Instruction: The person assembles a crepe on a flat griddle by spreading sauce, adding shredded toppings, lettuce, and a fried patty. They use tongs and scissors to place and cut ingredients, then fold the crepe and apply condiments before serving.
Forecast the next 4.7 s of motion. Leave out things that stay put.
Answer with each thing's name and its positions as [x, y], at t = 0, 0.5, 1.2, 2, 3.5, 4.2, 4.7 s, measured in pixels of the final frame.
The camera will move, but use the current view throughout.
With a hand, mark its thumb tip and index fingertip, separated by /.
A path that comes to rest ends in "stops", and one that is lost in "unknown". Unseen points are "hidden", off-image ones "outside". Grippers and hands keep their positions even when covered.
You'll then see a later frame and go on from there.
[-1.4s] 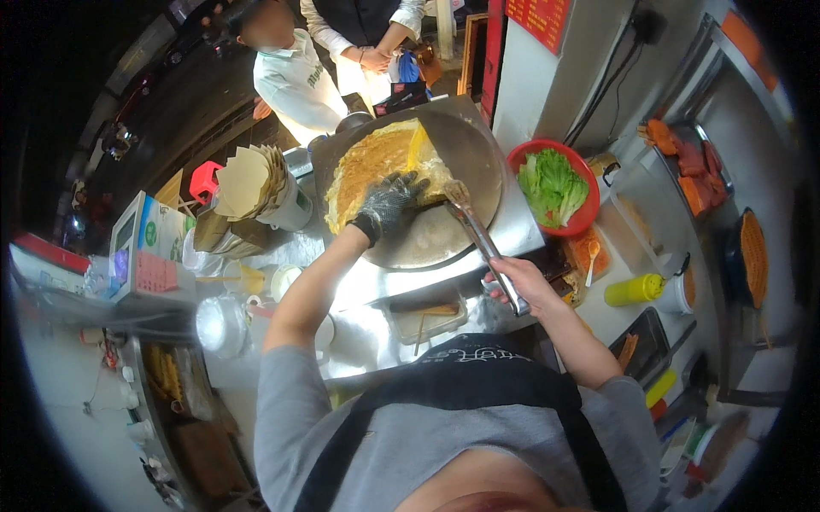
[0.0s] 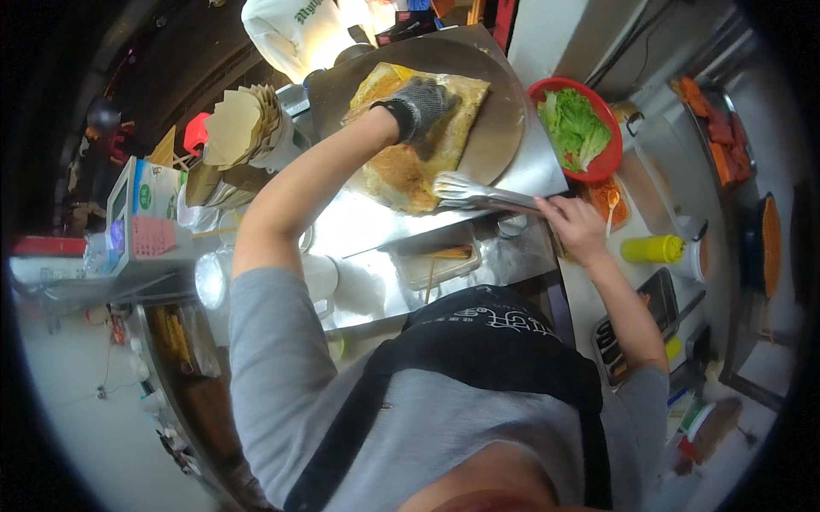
yellow egg crepe: [413, 138] [426, 117] [425, 120] [425, 140] [434, 142] [438, 133] [429, 119]
metal tongs: [497, 198] [490, 182] [526, 98] [556, 122] [539, 154] [557, 123] [627, 262]
left hand: [422, 147]/[458, 100] [426, 127]/[458, 99] [435, 131]/[450, 95] [427, 181]/[453, 160] [424, 179]/[438, 146] [431, 176]/[433, 132] [416, 122]/[427, 100]
right hand: [560, 217]/[543, 197] [522, 222]/[518, 204] [558, 137]/[548, 129] [602, 134]/[588, 114] [586, 178]/[569, 157] [596, 168]/[588, 145] [602, 302]/[613, 287]

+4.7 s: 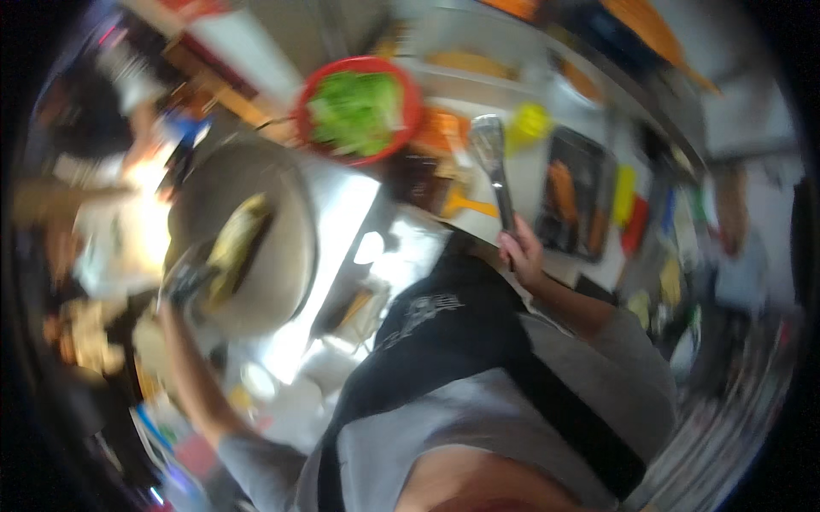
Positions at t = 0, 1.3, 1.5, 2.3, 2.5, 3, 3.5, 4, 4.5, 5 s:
yellow egg crepe: [233, 250] [240, 238] [240, 250] [230, 277] stops
metal tongs: [497, 182] [593, 199] [593, 199] hidden hidden hidden hidden hidden hidden hidden
dark-handled metal cutting spatula: [600, 215] hidden hidden [237, 240] [219, 270] [214, 279] [208, 273] [212, 272] [210, 272] [188, 287]
left hand: [229, 260]/[225, 228] [266, 244]/[215, 237] [268, 253]/[215, 252] [295, 350]/[253, 356] [292, 341]/[250, 347] [265, 266]/[224, 268] [265, 256]/[229, 257] [263, 259]/[225, 263] [266, 257]/[231, 262] [268, 260]/[232, 263]
right hand: [505, 235]/[507, 208] [582, 214]/[597, 216] [572, 218]/[569, 224] [231, 209]/[236, 196] [221, 235]/[215, 209] [219, 252]/[213, 227] [203, 240]/[203, 219] [209, 245]/[205, 223] [216, 252]/[212, 231] [193, 261]/[188, 239]

